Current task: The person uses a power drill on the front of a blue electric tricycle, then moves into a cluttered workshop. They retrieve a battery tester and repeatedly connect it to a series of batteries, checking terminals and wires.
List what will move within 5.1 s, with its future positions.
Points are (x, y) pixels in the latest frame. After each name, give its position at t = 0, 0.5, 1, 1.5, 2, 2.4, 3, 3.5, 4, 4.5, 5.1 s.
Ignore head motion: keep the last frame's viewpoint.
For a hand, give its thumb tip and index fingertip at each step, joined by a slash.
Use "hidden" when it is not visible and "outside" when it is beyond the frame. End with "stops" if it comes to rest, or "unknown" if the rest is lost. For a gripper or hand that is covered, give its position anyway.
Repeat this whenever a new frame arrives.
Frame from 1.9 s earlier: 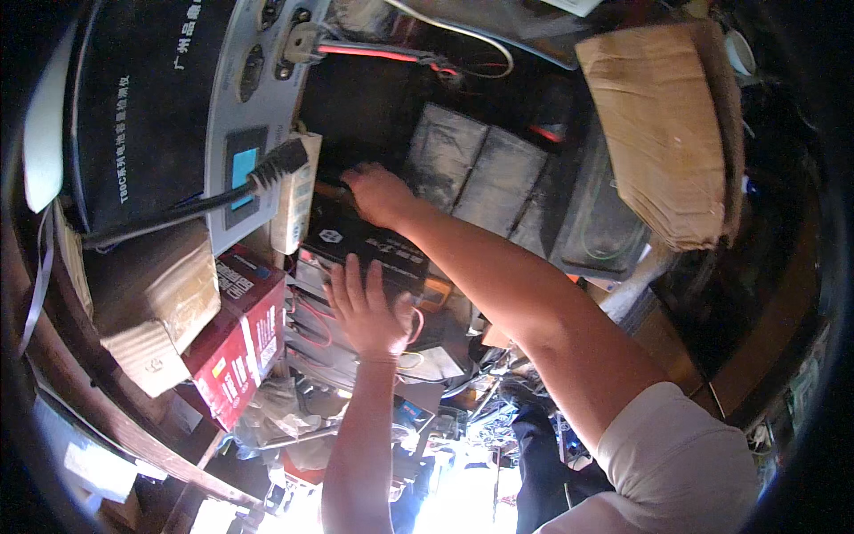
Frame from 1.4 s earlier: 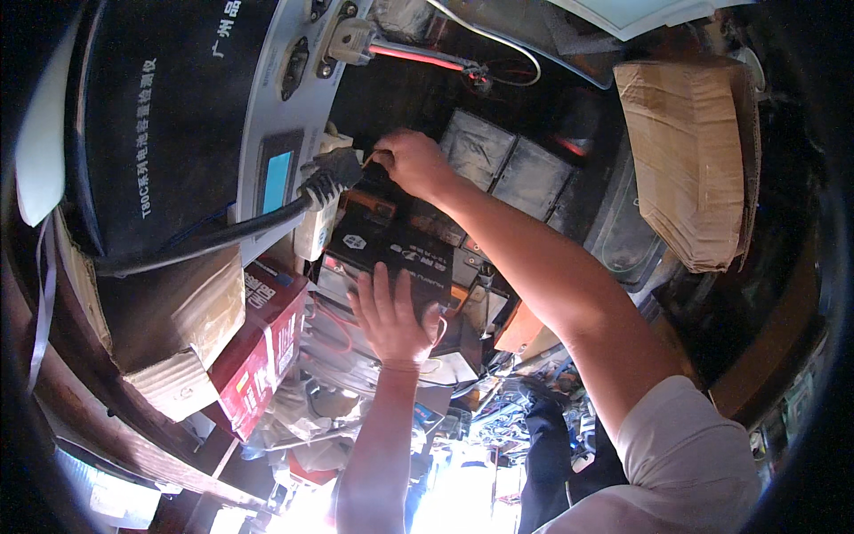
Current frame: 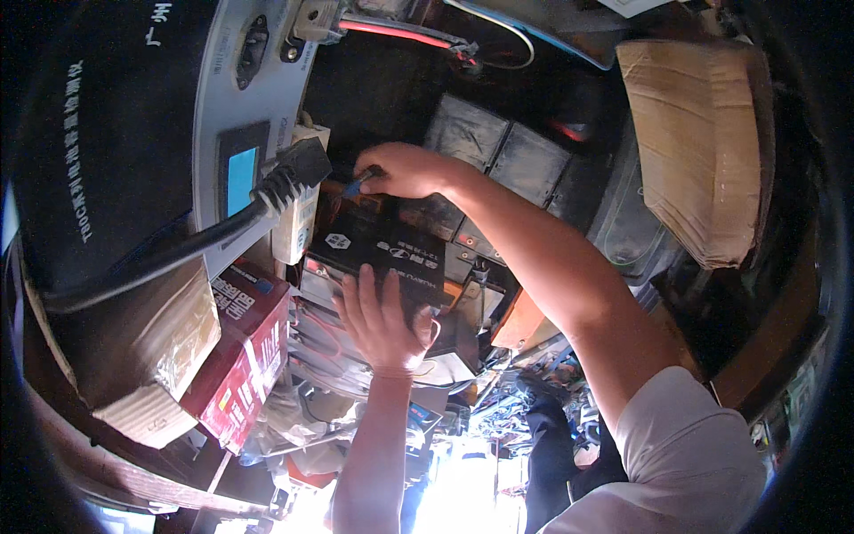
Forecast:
red wire bundle with blue connector: (354, 187) (359, 262) (358, 226) (365, 219) (371, 214) (355, 225) (329, 244) (272, 329) hidden hidden (253, 269)
left hand: (427, 307)/(391, 273) (426, 295)/(386, 265) (427, 292)/(392, 264) (430, 297)/(394, 267) (430, 297)/(395, 268) (404, 292)/(349, 271) (396, 263)/(342, 265) (408, 294)/(359, 280) (417, 294)/(362, 276) (411, 294)/(355, 278) (409, 300)/(351, 280)
right hand: (359, 194)/(356, 176) (466, 260)/(415, 253) (394, 203)/(405, 211) (352, 219)/(337, 209) (319, 223)/(327, 220) (320, 225)/(319, 213) (352, 241)/(355, 226) (224, 269)/(225, 279) (171, 274)/(162, 258) (247, 262)/(244, 259) (385, 221)/(381, 203)

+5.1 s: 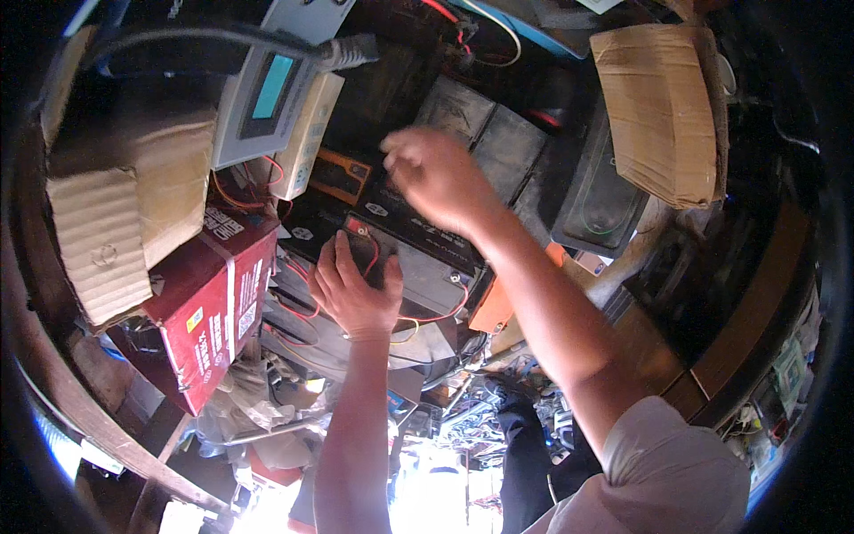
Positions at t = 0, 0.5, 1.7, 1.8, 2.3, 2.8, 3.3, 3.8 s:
black battery with orange top: (339, 175) (326, 184) (374, 156) (374, 151) (403, 101) (528, 203) (533, 421) (467, 511)
left hand: (394, 258)/(339, 234) (402, 263)/(343, 237) (406, 263)/(348, 238) (406, 263)/(349, 238) (403, 255)/(346, 232) (391, 247)/(338, 226) (477, 416)/(497, 394) (460, 501)/(469, 478)
right hand: (380, 171)/(377, 157) (322, 195)/(312, 141) (355, 151)/(360, 126) (351, 149)/(358, 123) (395, 117)/(441, 98) (553, 257)/(589, 182) (556, 462)/(580, 422) (497, 520)/(480, 509)

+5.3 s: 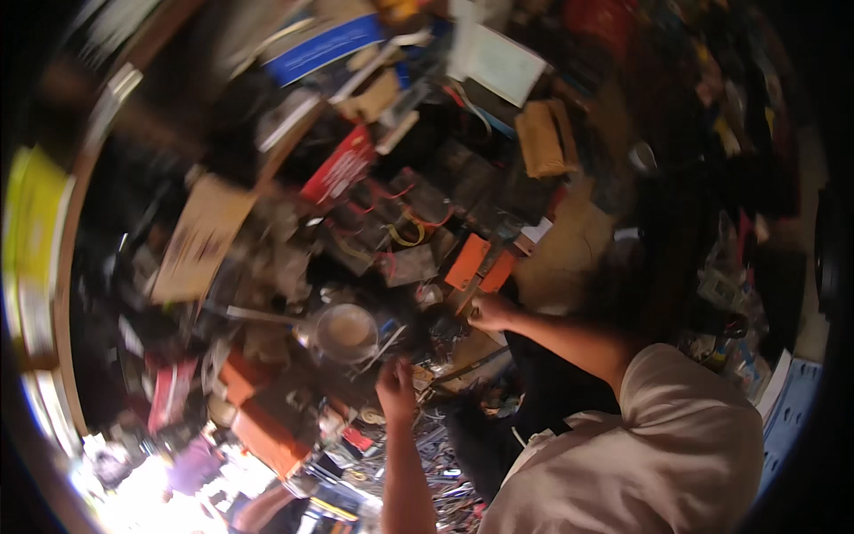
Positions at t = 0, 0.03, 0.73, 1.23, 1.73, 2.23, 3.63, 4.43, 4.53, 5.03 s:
black battery with orange top: hidden hidden hidden hidden hidden (388, 133) (427, 128) (508, 233) (503, 275) (412, 469)
left hand: (399, 372)/(401, 369) (400, 343)/(401, 343) (412, 204)/(397, 183) (415, 214)/(400, 188) (415, 217)/(401, 190) (417, 215)/(402, 187) (418, 211)/(405, 188) (440, 242)/(416, 233) (473, 301)/(479, 318) (428, 478)/(432, 454)
right hand: (466, 327)/(470, 318) (470, 306)/(478, 299) (401, 149)/(411, 139) (366, 120)/(365, 114) (359, 117)/(360, 110) (389, 134)/(399, 126) (415, 143)/(430, 149) (529, 258)/(539, 230) (528, 300)/(539, 268) (435, 491)/(410, 463)

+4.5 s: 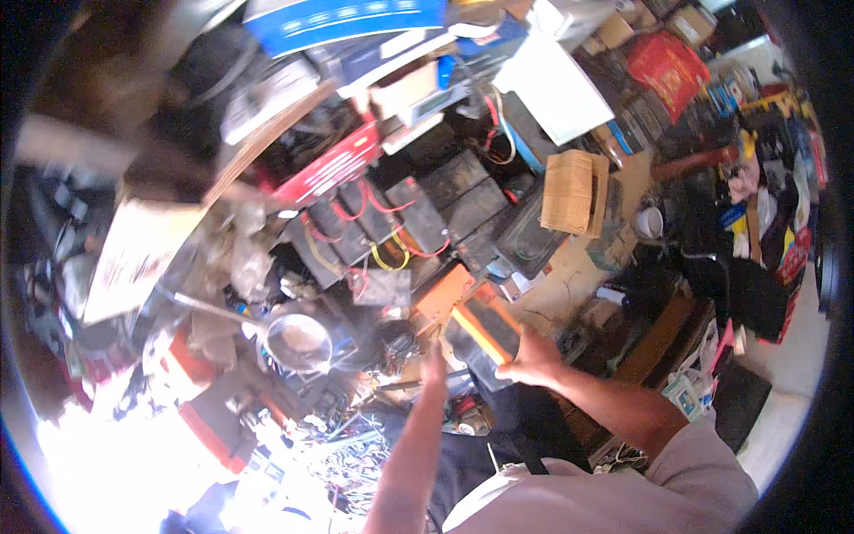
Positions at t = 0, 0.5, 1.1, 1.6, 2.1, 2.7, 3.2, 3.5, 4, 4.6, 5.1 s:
black battery with orange top: (483, 335) (340, 485) outside hidden hidden hidden hidden hidden hidden hidden hidden
black battery with orange top: hidden hidden hidden hidden hidden hidden (353, 118) (363, 120) (379, 123) (397, 127) (424, 139)
left hand: (440, 338)/(441, 353) (354, 492)/(362, 470) (301, 533)/(292, 520) (305, 489)/(314, 477) (370, 265)/(360, 244) (387, 213)/(370, 189) (380, 221)/(364, 192) (380, 227)/(358, 199) (385, 225)/(363, 202) (391, 220)/(373, 197) (392, 221)/(376, 196)
right hand: (501, 372)/(522, 337) (360, 517)/(340, 487) outside (364, 463)/(364, 448) (457, 270)/(464, 269) (397, 148)/(402, 148) (371, 118)/(372, 116) (348, 102)/(349, 100) (360, 100)/(360, 100) (383, 137)/(394, 130) (405, 154)/(412, 164)

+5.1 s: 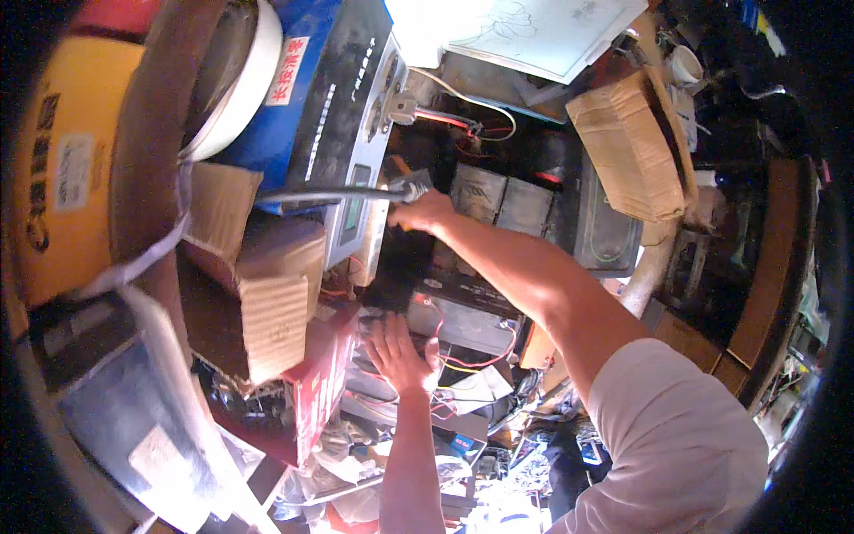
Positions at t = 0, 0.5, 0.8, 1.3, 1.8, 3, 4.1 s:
black battery with orange top: (399, 184) (434, 176) (515, 245) (574, 413) outside hidden hidden
black battery with white logo and red wires: (463, 314) (463, 314) (463, 314) (463, 314) hidden hidden (440, 295)
left hand: (436, 337)/(398, 317) (432, 330)/(395, 311) (427, 326)/(393, 308) (547, 425)/(572, 397) outside (518, 513)/(527, 501) (382, 380)/(352, 389)
right hand: (392, 223)/(409, 221) (441, 219)/(465, 210) (542, 297)/(553, 260) (620, 461)/(632, 417) outside (552, 499)/(552, 488) (468, 325)/(470, 278)

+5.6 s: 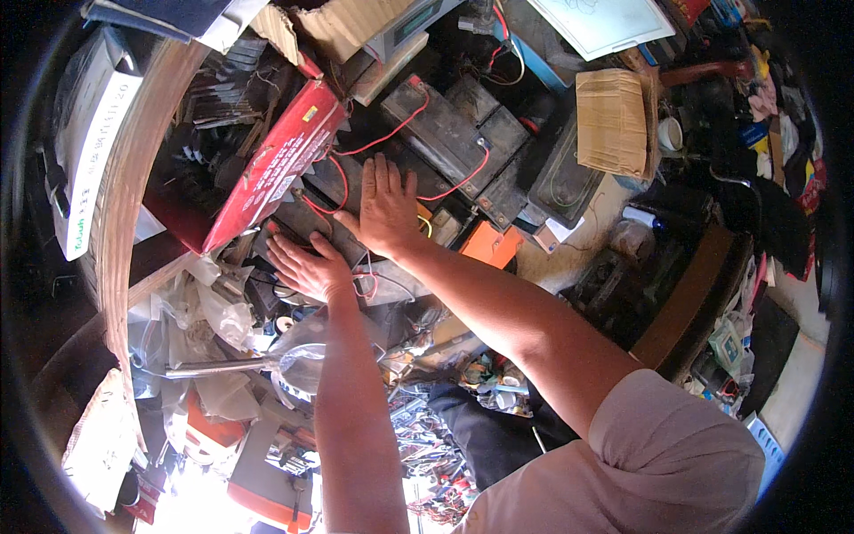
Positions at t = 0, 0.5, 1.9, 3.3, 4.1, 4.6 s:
black battery with red and yellow wires: (358, 194) (374, 189) (373, 167) stops
dusty gray battery with wires: (391, 283) (391, 283) (397, 278) (406, 338) (302, 329) (304, 266)
right hand: (340, 213)/(373, 157) (363, 210)/(386, 159) (429, 293)/(424, 245) (413, 345)/(409, 314) (335, 290)/(293, 308) (320, 307)/(290, 338)

